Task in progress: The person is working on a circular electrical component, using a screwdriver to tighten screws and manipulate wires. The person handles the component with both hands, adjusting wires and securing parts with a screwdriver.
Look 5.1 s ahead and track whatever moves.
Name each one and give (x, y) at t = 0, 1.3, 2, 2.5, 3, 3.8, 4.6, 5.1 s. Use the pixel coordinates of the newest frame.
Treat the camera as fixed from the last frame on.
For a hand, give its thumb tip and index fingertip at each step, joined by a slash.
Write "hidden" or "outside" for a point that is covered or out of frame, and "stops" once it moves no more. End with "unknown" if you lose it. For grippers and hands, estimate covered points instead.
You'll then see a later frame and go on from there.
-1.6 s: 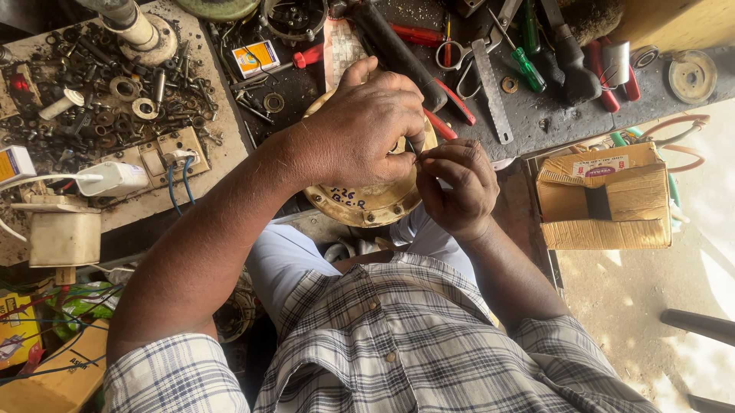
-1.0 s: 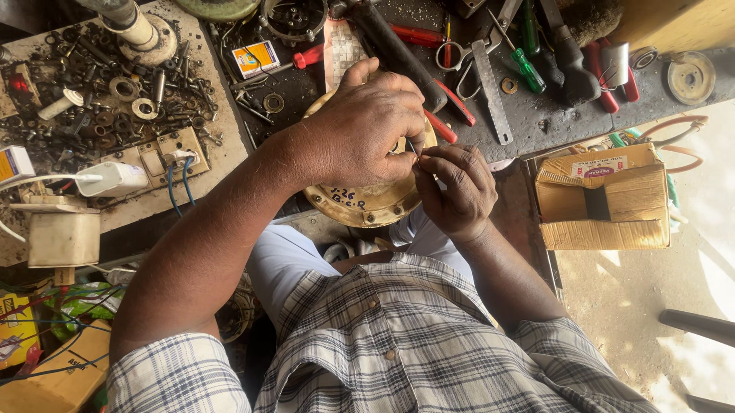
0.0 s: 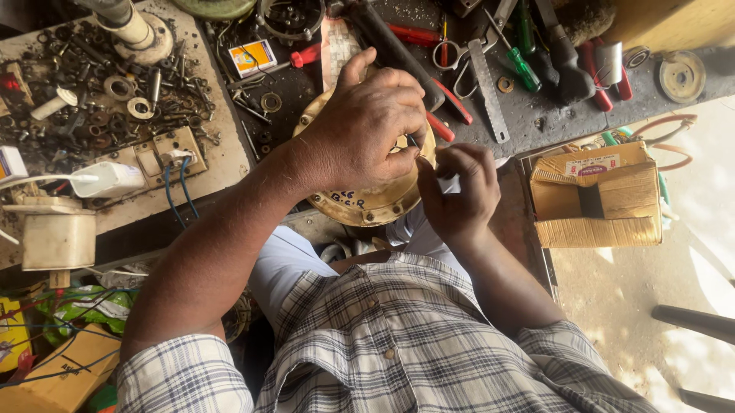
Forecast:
right hand: (418, 160)/(439, 151) (435, 155)/(431, 152) (421, 154)/(426, 150) (422, 152)/(431, 150) (423, 156)/(427, 155) (422, 150)/(435, 151) (425, 149)/(433, 147) (427, 154)/(433, 151)

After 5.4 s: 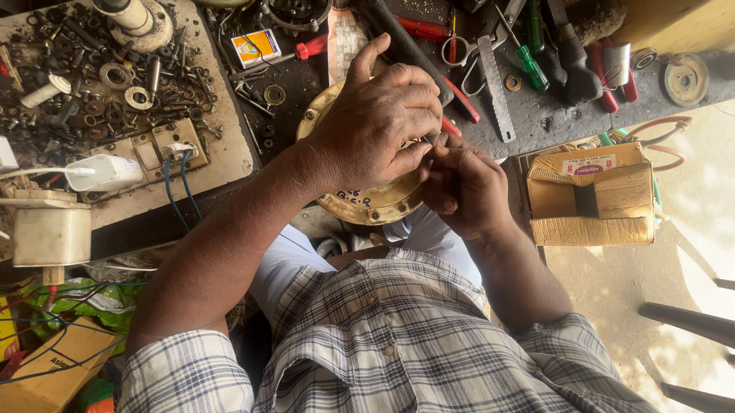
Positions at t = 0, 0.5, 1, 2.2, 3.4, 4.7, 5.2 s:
round cream fan motor housing with capacitor and wires: (370, 166) (369, 167) (369, 166) (372, 151) (365, 153) hidden (380, 160)
left hand: (430, 150)/(431, 136) (429, 148)/(427, 135) (430, 146)/(430, 128) (365, 142)/(355, 88) (335, 172)/(332, 134) unknown
right hand: (448, 149)/(433, 154) (431, 157)/(450, 150) (432, 148)/(438, 145) (426, 146)/(419, 139) (397, 192)/(410, 173) unknown

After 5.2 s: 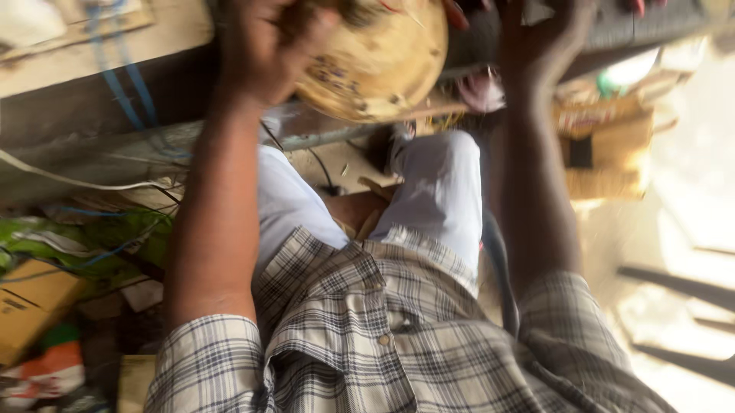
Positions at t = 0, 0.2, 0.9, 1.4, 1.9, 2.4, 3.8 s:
round cream fan motor housing with capacitor and wires: (370, 55) (376, 48) (349, 32) (359, 33) (349, 34) (340, 33) (341, 31)
green-handled screwdriver: hidden outside (399, 98) outside outside outside (277, 6)
left hand: (328, 14)/(317, 17) (347, 15)/(335, 10) (413, 131)/(398, 79) (232, 0)/outside outside outside (255, 5)/outside

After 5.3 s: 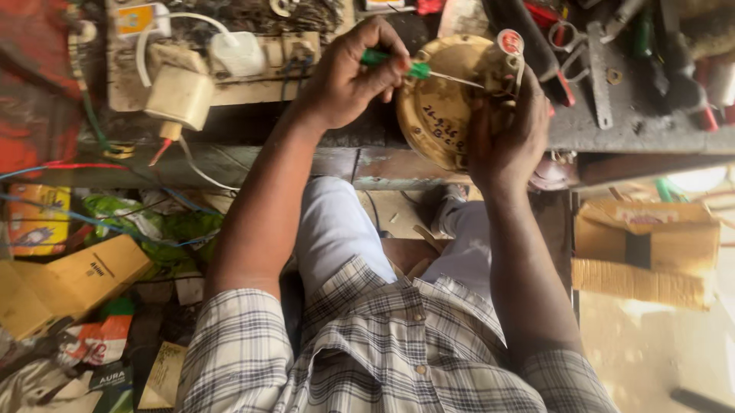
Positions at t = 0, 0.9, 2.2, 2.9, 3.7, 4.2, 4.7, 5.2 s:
green-handled screwdriver: (421, 71) (417, 82) (413, 88) (415, 75) (415, 78) (418, 78) stops
left hand: (409, 64)/(406, 55) (404, 78)/(399, 75) (415, 89)/(404, 79) (408, 79)/(400, 62) (405, 77)/(399, 70) (406, 82)/(394, 74) (399, 72)/(390, 51) (407, 84)/(402, 61)

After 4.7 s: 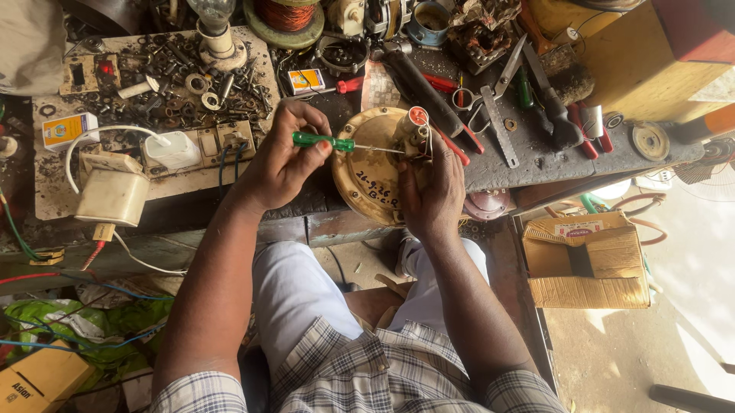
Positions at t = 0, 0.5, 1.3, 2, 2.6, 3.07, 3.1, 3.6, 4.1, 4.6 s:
left hand: (327, 146)/(317, 129) (339, 153)/(331, 134) (339, 155)/(325, 139) (335, 153)/(325, 143) (339, 155)/(325, 141) (342, 151)/(324, 140) (343, 151)/(325, 141) (344, 151)/(333, 134) (341, 152)/(329, 141) (341, 150)/(329, 140)

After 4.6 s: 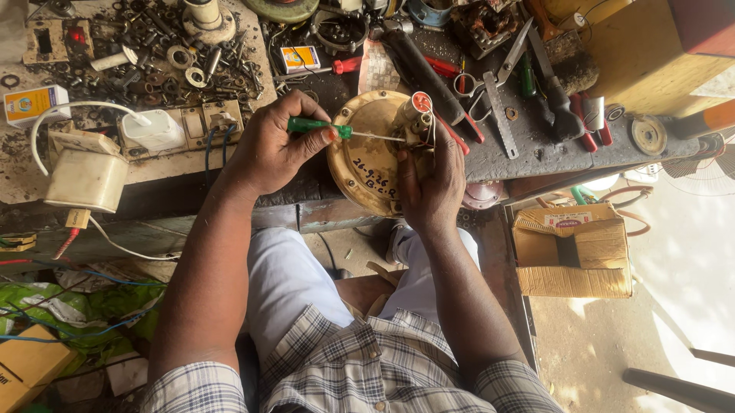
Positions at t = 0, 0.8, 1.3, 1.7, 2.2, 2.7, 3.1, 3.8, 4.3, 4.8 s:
left hand: (336, 135)/(324, 124) (329, 136)/(320, 113) (331, 141)/(315, 106) (332, 129)/(322, 128) (334, 134)/(322, 124) (337, 137)/(325, 126) (337, 144)/(326, 132) (331, 137)/(325, 117) (336, 144)/(333, 124) (335, 137)/(324, 130)

